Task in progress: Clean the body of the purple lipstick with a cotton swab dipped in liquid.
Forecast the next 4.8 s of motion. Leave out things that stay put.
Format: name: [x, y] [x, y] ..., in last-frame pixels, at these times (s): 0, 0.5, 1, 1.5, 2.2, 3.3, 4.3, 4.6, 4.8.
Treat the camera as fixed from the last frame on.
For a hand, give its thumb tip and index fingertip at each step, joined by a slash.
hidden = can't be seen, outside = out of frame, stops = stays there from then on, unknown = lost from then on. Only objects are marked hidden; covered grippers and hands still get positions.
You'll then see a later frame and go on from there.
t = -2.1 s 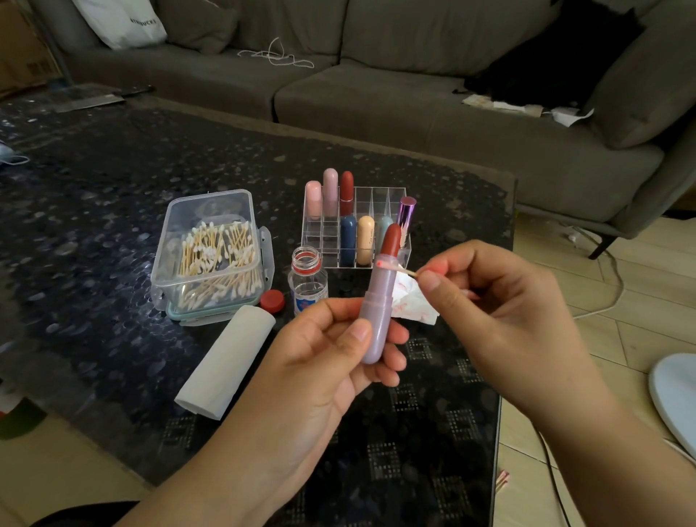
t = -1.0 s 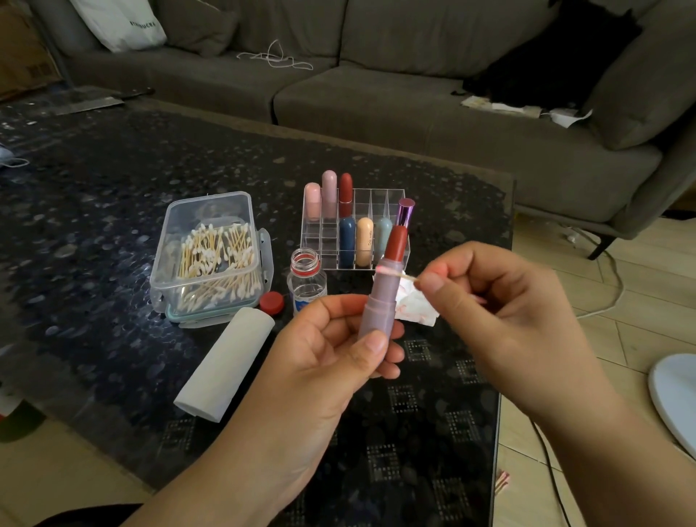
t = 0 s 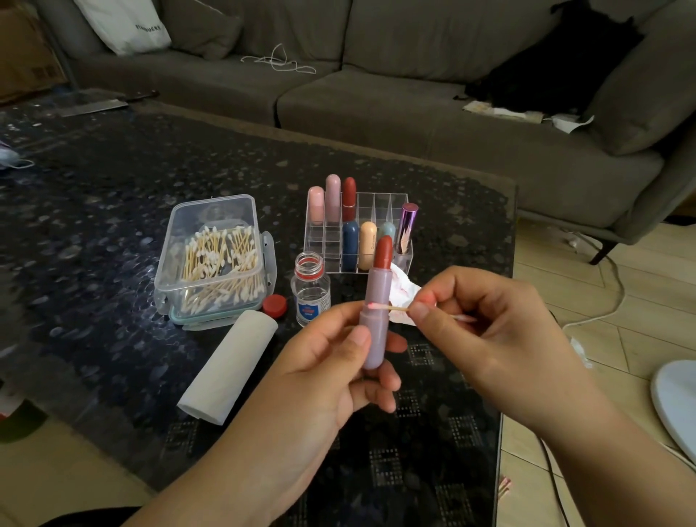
left hand: [379, 330]/[402, 311] [384, 335]/[401, 313] [394, 331]/[402, 325] [388, 344]/[392, 328] [371, 335]/[393, 335] [361, 319]/[399, 323] [385, 345]/[394, 326] [373, 335]/[388, 322] [373, 334]/[387, 322]
right hand: [406, 309]/[415, 332] [415, 301]/[418, 319] [407, 309]/[414, 326] [401, 316]/[412, 334] [404, 307]/[413, 321] [394, 310]/[404, 332] [392, 313]/[407, 336] [389, 306]/[402, 331] [404, 313]/[405, 334]

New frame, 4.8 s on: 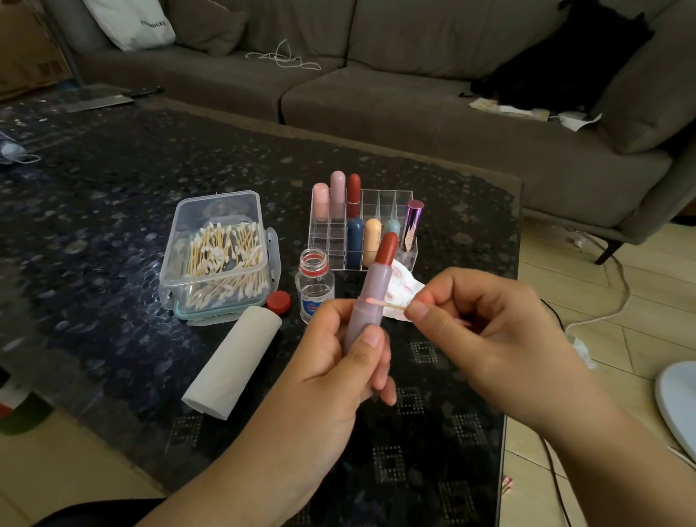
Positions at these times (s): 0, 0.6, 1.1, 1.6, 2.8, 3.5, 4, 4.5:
cotton swab: [412, 311] [406, 309] [410, 307] [422, 305] [422, 308] [418, 303] stops
left hand: [378, 330]/[392, 319] [381, 326]/[407, 328] [375, 320]/[415, 318] [385, 330]/[390, 321] [374, 318]/[419, 325] [403, 337]/[406, 327] [372, 317]/[417, 324] [393, 321]/[400, 333]
right hand: [410, 309]/[411, 330] [409, 304]/[398, 331] [402, 295]/[399, 328] [418, 299]/[418, 328] [414, 301]/[413, 324] [407, 300]/[403, 321] [417, 293]/[410, 321] [414, 291]/[421, 311]

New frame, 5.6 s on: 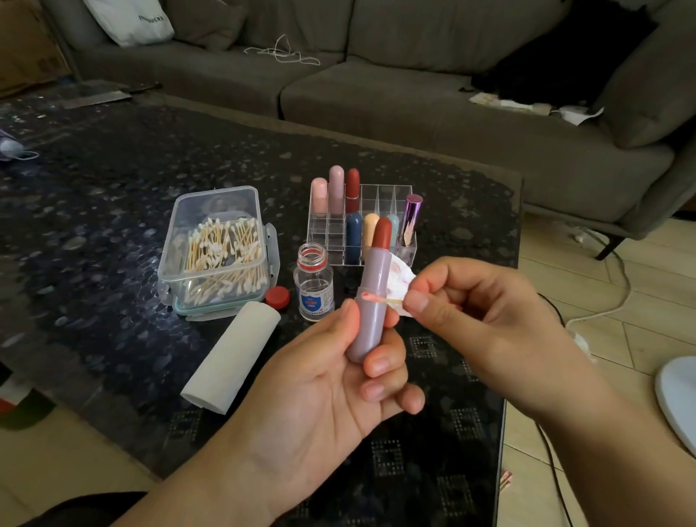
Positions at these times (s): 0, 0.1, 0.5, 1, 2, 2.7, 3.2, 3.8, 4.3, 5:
purple lipstick with red tip: [372, 290] [369, 288] [373, 288] [378, 285] [368, 279] [363, 287] [371, 282] [357, 284] [369, 284] [359, 278]
cotton swab: [409, 306] [418, 295] [412, 301] [424, 297] [401, 297] [397, 306] [397, 307] [398, 300] [394, 304] [402, 302]
left hand: [371, 303]/[405, 318] [366, 302]/[399, 317] [365, 301]/[411, 315] [371, 323]/[405, 317] [386, 330]/[375, 296] [385, 326]/[390, 305] [394, 337]/[400, 302] [368, 311]/[405, 309] [398, 318]/[384, 312] [373, 306]/[390, 313]
right hand: [406, 299]/[408, 320] [414, 290]/[415, 312] [413, 293]/[398, 310] [423, 289]/[426, 317] [391, 289]/[405, 322] [396, 298]/[393, 321] [384, 299]/[393, 326] [393, 295]/[397, 313] [385, 295]/[399, 326] [399, 299]/[413, 325]

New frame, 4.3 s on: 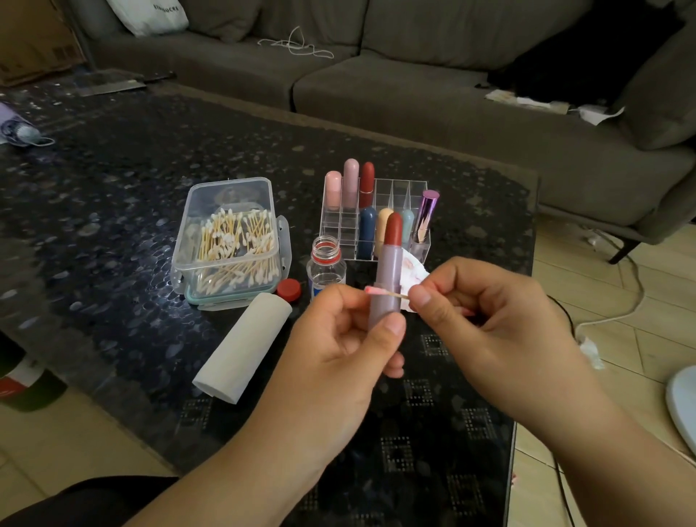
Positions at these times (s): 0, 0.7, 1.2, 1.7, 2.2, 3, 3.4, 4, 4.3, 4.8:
purple lipstick with red tip: [387, 278] [380, 272] [384, 281] [389, 283] [390, 266] [373, 265] [381, 296] [390, 313] stops
cotton swab: [413, 299] [421, 298] [420, 299] [428, 289] [429, 291] [441, 284] [455, 300] [473, 309] [473, 308] [451, 326]
left hand: [417, 314]/[402, 307] [392, 301]/[408, 309] [395, 315]/[382, 304] [400, 320]/[378, 302] [383, 286]/[414, 298] [359, 291]/[389, 290] [388, 329]/[389, 319] [395, 331]/[387, 311] [398, 334]/[386, 298] [343, 347]/[350, 316]
right hand: [405, 290]/[417, 321] [418, 295]/[432, 321] [404, 286]/[422, 319] [422, 285]/[432, 314] [425, 287]/[430, 313] [444, 282]/[436, 302] [453, 296]/[451, 313] [469, 305]/[470, 323] [469, 307]/[472, 323] [441, 329]/[450, 340]

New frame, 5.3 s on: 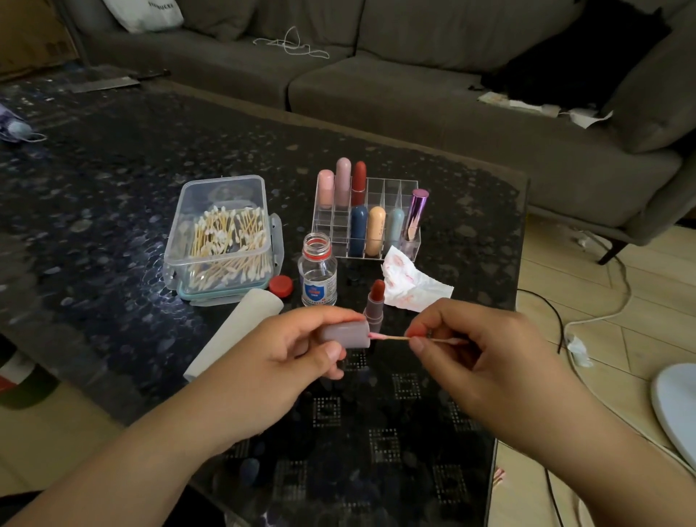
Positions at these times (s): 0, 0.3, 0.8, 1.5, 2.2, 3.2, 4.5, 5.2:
cotton swab: [415, 339] [409, 339] [400, 355] [417, 328] [422, 342] [407, 342] [400, 350] [397, 353]
left hand: [339, 343]/[367, 319] [345, 334]/[377, 329] [357, 336]/[378, 333] [356, 340]/[376, 324] [350, 348]/[383, 330] [364, 333]/[381, 338] [351, 332]/[374, 329] [351, 335]/[379, 329]
right hand: [404, 346]/[407, 358] [402, 352]/[401, 352] [399, 360]/[395, 365] [412, 343]/[409, 348] [416, 352]/[417, 362] [403, 356]/[405, 365] [391, 358]/[396, 363] [392, 356]/[392, 356]

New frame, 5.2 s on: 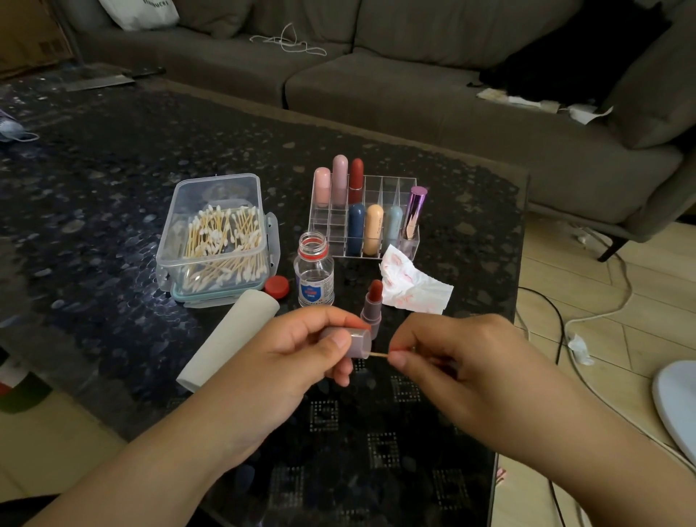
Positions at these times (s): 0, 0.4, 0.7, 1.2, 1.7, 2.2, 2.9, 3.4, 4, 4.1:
purple lipstick with red tip: [372, 308] [372, 308] [372, 308] [372, 308] [372, 308] [372, 308] [370, 311] [386, 301] [399, 328] [390, 320]
cotton swab: [395, 356] [403, 336] [409, 335] [402, 355] [401, 363] [406, 345] [398, 368] stops
purple lipstick cap: [347, 341] [353, 342] [351, 343] [348, 343] [348, 343] [341, 334] [331, 329] [327, 322] [321, 307] [321, 307]
left hand: [348, 337]/[377, 331] [353, 340]/[383, 335] [350, 335]/[382, 339] [351, 335]/[380, 337] [351, 343]/[380, 332] [340, 334]/[360, 317] [334, 350]/[327, 341] [410, 353]/[381, 314] [397, 357]/[418, 342] [421, 367]/[415, 335]
right hand: [390, 360]/[390, 359] [398, 343]/[394, 338] [404, 343]/[401, 342] [399, 357]/[400, 365] [395, 367]/[402, 377] [396, 347]/[397, 355] [366, 322]/[376, 285] [388, 301]/[375, 302] [398, 291]/[377, 311] [390, 296]/[380, 312]

